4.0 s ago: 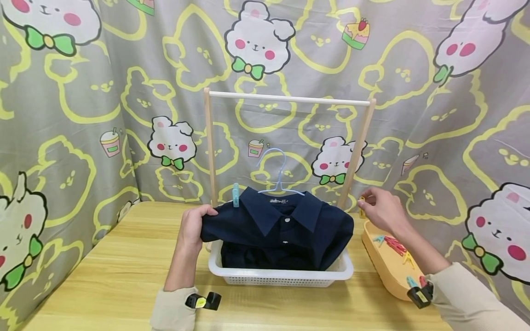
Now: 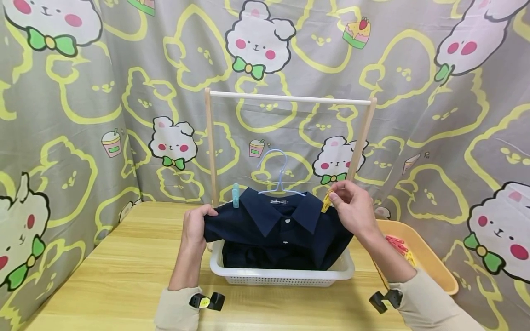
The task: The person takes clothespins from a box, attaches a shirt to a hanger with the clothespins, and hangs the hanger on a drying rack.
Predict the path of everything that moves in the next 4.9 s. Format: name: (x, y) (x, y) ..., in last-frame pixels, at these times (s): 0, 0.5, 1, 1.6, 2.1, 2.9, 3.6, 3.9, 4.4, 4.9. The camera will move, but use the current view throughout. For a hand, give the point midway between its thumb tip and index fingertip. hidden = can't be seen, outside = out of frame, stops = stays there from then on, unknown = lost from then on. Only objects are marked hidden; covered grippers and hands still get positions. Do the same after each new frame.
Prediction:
right hand: (332, 193) (332, 192) (331, 190) (335, 201) (336, 212) (333, 218) (326, 222) (326, 219) (328, 213) (329, 214)

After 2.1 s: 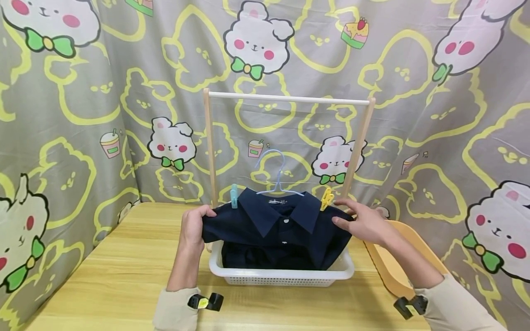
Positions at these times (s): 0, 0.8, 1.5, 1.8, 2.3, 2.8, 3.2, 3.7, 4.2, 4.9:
light blue hanger: (278, 183) (278, 184) (277, 185) (277, 185) (276, 183) (274, 181) (275, 181) (278, 182) (282, 178) (290, 174)
yellow clothespin: (327, 199) (326, 200) (327, 202) (327, 202) (328, 201) (328, 201) (328, 201) (332, 203) (335, 202) (343, 201)
teal clothespin: (234, 197) (234, 197) (233, 198) (233, 198) (233, 196) (232, 196) (233, 196) (236, 195) (240, 189) (251, 184)
left hand: (214, 214) (214, 215) (212, 215) (212, 215) (213, 215) (212, 214) (211, 214) (216, 211) (219, 205) (221, 184)
right hand: (335, 212) (332, 218) (325, 221) (325, 219) (327, 213) (328, 214) (328, 215) (332, 218) (334, 216) (342, 216)

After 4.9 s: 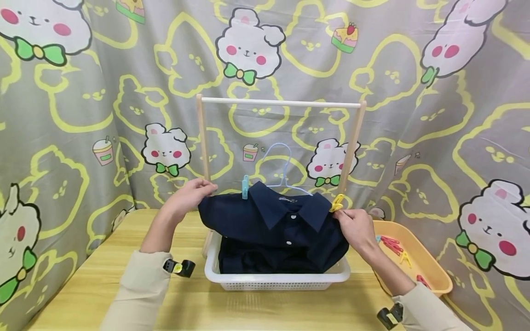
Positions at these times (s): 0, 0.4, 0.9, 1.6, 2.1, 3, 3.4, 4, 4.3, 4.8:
navy blue shirt: (280, 232) (280, 232) (282, 233) (282, 233) (281, 232) (284, 226) (288, 219) (296, 207) (305, 197) (320, 192)
light blue hanger: (284, 177) (284, 179) (285, 180) (286, 180) (285, 181) (288, 168) (291, 155) (303, 130) (317, 113) (344, 102)
yellow clothespin: (337, 203) (337, 204) (339, 204) (339, 205) (337, 205) (342, 192) (347, 180) (361, 156) (375, 141) (399, 133)
teal clothespin: (245, 188) (246, 190) (247, 189) (248, 190) (247, 190) (250, 179) (254, 167) (264, 143) (279, 124) (307, 111)
left hand: (215, 189) (203, 161) (199, 131) (207, 139) stops
right hand: (336, 218) (338, 220) (338, 218) (338, 219) (336, 219) (343, 209) (349, 196) (364, 174) (376, 160) (396, 147)

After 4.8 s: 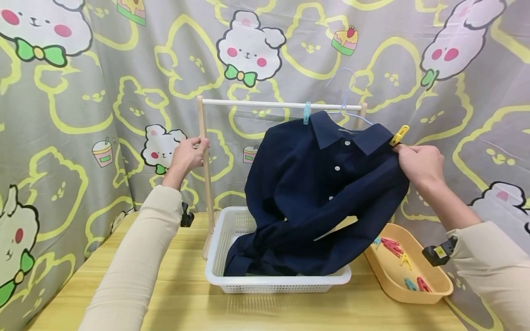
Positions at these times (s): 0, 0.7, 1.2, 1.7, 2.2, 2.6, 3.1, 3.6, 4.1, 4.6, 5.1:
navy blue shirt: (320, 194) (330, 198) (330, 203) (332, 207) stops
light blue hanger: (344, 104) (355, 113) (355, 122) (356, 128) (356, 132) stops
yellow clothespin: (400, 135) (408, 142) (407, 149) (408, 157) (408, 160) (406, 162) stops
teal clothespin: (307, 113) (319, 121) (320, 128) (322, 135) (321, 137) (321, 140) stops
left hand: (207, 142) (207, 143) (207, 142) (208, 142) (207, 143) (207, 143) (207, 142) (203, 150) (203, 179) (216, 214) (223, 229)
right hand: (397, 149) (412, 161) (411, 168) (412, 175) (410, 178) (410, 179) (409, 181) stops

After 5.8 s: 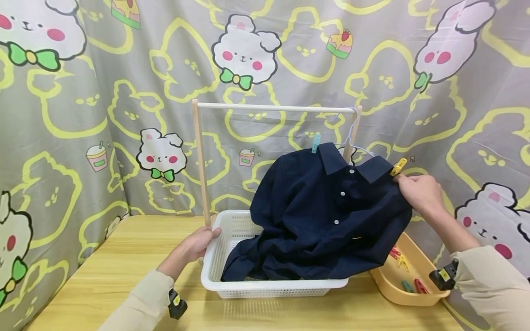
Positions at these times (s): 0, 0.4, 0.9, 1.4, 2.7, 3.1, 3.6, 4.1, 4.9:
right hand: (404, 186) (402, 186) (401, 186) (406, 177) (325, 207) (284, 216) (256, 252) (267, 258) unknown

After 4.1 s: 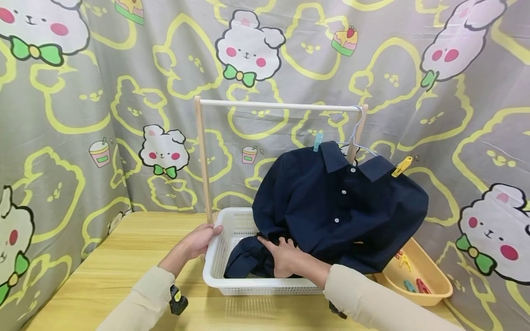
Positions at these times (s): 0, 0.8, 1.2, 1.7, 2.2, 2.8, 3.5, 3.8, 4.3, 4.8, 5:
navy blue shirt: (330, 211) (329, 212) (329, 212) (329, 213) (329, 213) (332, 211) (338, 205) (341, 204) (345, 201) (349, 200) (352, 200)
white plastic basket: (277, 255) (277, 255) (277, 255) (277, 255) (277, 255) (277, 255) (276, 255) (275, 255) (268, 257) (249, 259) (237, 260)

